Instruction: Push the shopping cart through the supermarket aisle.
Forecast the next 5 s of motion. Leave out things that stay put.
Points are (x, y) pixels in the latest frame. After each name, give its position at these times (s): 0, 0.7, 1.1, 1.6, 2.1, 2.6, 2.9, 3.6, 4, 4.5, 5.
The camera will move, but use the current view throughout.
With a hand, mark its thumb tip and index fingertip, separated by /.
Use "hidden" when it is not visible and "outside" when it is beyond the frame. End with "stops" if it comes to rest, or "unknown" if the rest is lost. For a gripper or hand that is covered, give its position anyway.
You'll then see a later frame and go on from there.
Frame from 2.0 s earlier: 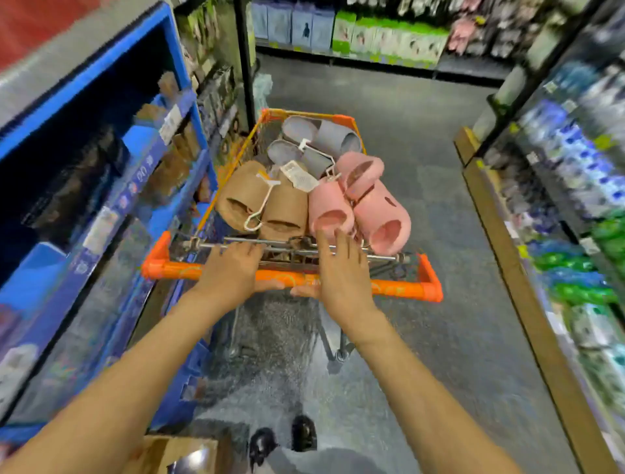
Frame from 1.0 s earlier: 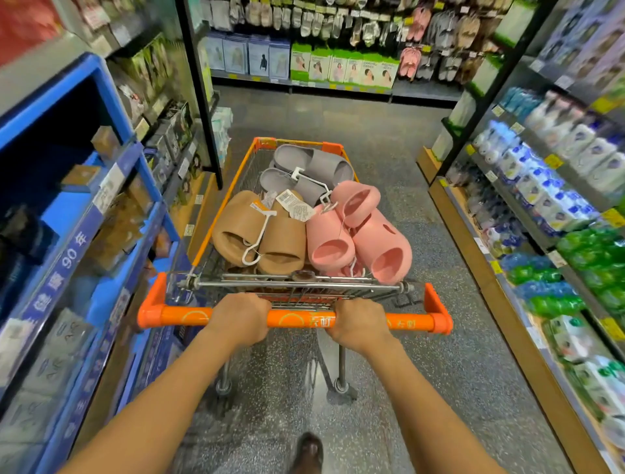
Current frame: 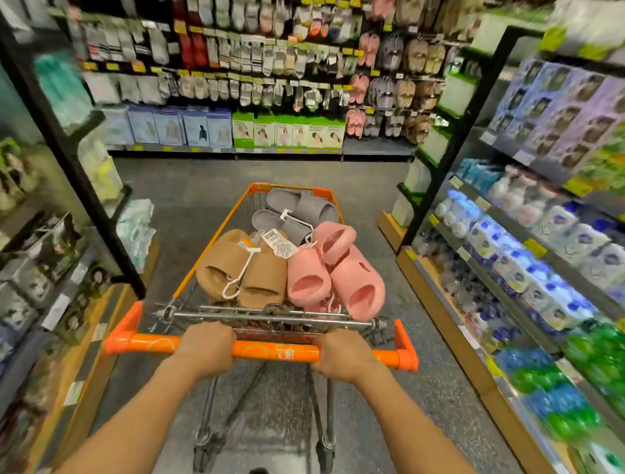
orange shopping cart: (278, 279) (297, 193) (304, 169) (322, 147) (346, 133) (369, 130) (386, 130) (432, 134) (456, 138) (480, 143) (490, 145)
left hand: (227, 348)/(225, 349) (273, 188)/(273, 189) (286, 154)/(286, 155) (301, 122)/(300, 125) (325, 106)/(324, 108) (347, 99)/(347, 101) (363, 95)/(363, 98) (407, 97)/(407, 99) (431, 99)/(432, 102) (455, 103)/(456, 106) (466, 106)/(466, 108)
right hand: (314, 359)/(322, 357) (325, 197)/(331, 198) (326, 161)/(331, 164) (331, 129)/(334, 132) (348, 111)/(351, 115) (367, 105)/(369, 108) (379, 101)/(381, 105) (420, 103)/(422, 105) (443, 105)/(445, 108) (466, 107)/(467, 108) (478, 111)/(479, 112)

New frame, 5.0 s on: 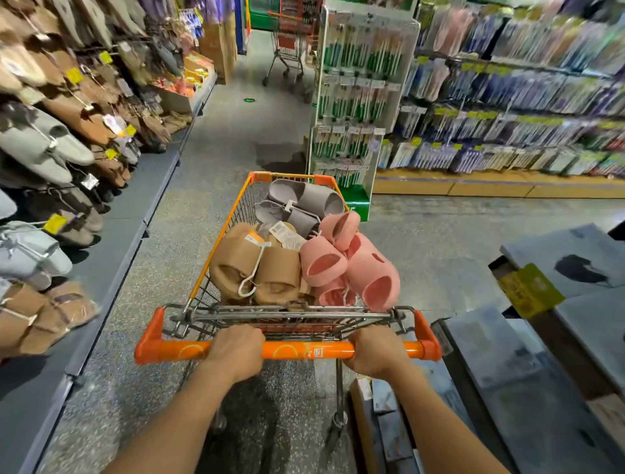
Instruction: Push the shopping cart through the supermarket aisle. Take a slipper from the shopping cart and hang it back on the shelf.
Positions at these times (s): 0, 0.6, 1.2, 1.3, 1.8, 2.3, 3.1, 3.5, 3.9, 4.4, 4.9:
orange shopping cart: (290, 276) (295, 279) (307, 299) stops
pair of brown slippers: (256, 267) (256, 267) (256, 267) (256, 267) (256, 267) (256, 267) (254, 267) (237, 251) (95, 207) outside outside
left hand: (253, 351)/(254, 347) (253, 352)/(254, 348) (168, 199)/(177, 200) (126, 186)/(135, 195) (134, 159)/(138, 169) (220, 169)/(222, 176) (237, 260)/(262, 271) (230, 256)/(239, 272) (58, 213)/(61, 246) outside unknown
right hand: (347, 354)/(357, 356) (348, 359)/(357, 358) (232, 225)/(239, 229) (208, 217)/(223, 221) (173, 203)/(177, 214) (232, 218)/(239, 221) (247, 290)/(254, 296) (231, 229)/(247, 241) outside/(12, 152) unknown

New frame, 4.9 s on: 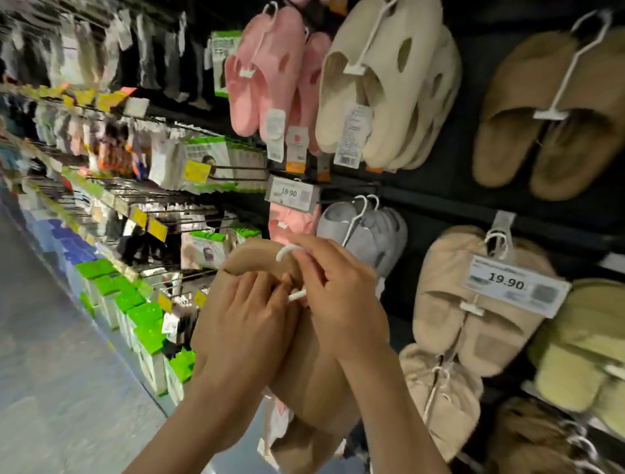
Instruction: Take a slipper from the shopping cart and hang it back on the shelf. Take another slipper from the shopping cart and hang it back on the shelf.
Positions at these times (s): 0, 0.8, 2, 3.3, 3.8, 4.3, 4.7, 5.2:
pair of brown slippers: (283, 347) (446, 165) (562, 101) hidden hidden hidden hidden hidden
left hand: (287, 291)/(279, 284) (553, 24)/(527, 45) (584, 25)/(572, 28) unknown
right hand: (299, 249)/(286, 234) outside outside unknown

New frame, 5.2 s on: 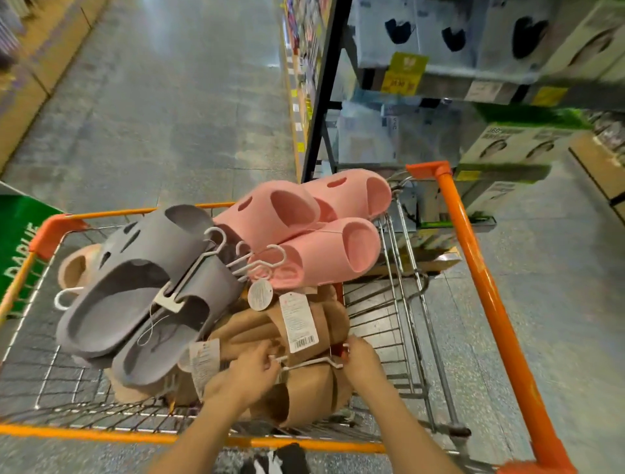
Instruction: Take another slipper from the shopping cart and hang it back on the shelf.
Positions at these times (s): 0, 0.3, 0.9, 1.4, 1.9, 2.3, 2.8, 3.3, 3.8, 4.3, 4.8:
pair of brown slippers: (278, 360) (281, 356) (437, 382) hidden hidden hidden hidden hidden hidden hidden hidden
left hand: (278, 357)/(273, 339) (303, 353)/(294, 354) (419, 368)/(430, 395) unknown
right hand: (339, 353)/(337, 351) (340, 352)/(337, 351) (617, 411)/(572, 366) unknown

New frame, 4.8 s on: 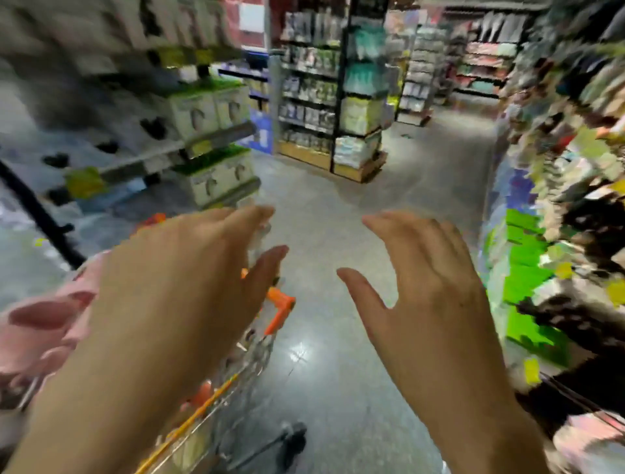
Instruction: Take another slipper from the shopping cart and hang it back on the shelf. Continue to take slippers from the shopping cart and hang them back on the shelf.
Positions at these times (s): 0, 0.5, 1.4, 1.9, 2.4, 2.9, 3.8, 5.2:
pair of gray slippers: outside outside outside outside outside outside outside (452, 193)
left hand: (282, 247)/(273, 225) outside outside outside outside outside outside (416, 171)/(469, 104)
right hand: (346, 268)/(366, 220) outside outside outside outside outside outside (519, 31)/(513, 28)

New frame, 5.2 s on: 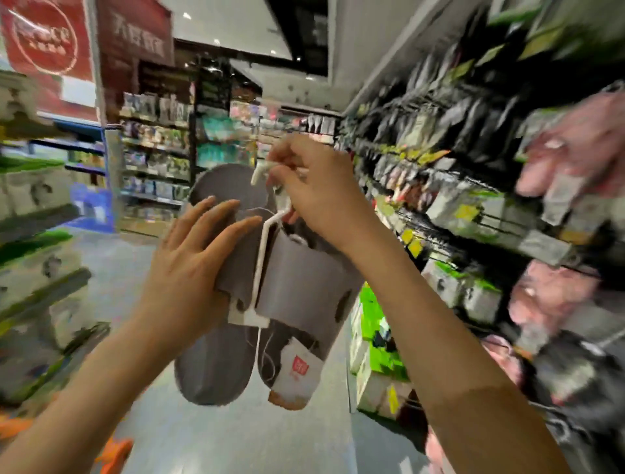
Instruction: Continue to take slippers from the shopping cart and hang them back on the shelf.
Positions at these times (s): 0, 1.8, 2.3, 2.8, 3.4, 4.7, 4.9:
pair of gray slippers: (264, 288) (529, 331) (544, 317) (561, 322) (535, 312) hidden hidden
left hand: (219, 280)/(253, 216) (533, 315)/(592, 313) unknown
right hand: (273, 165)/(268, 162) outside outside outside outside unknown

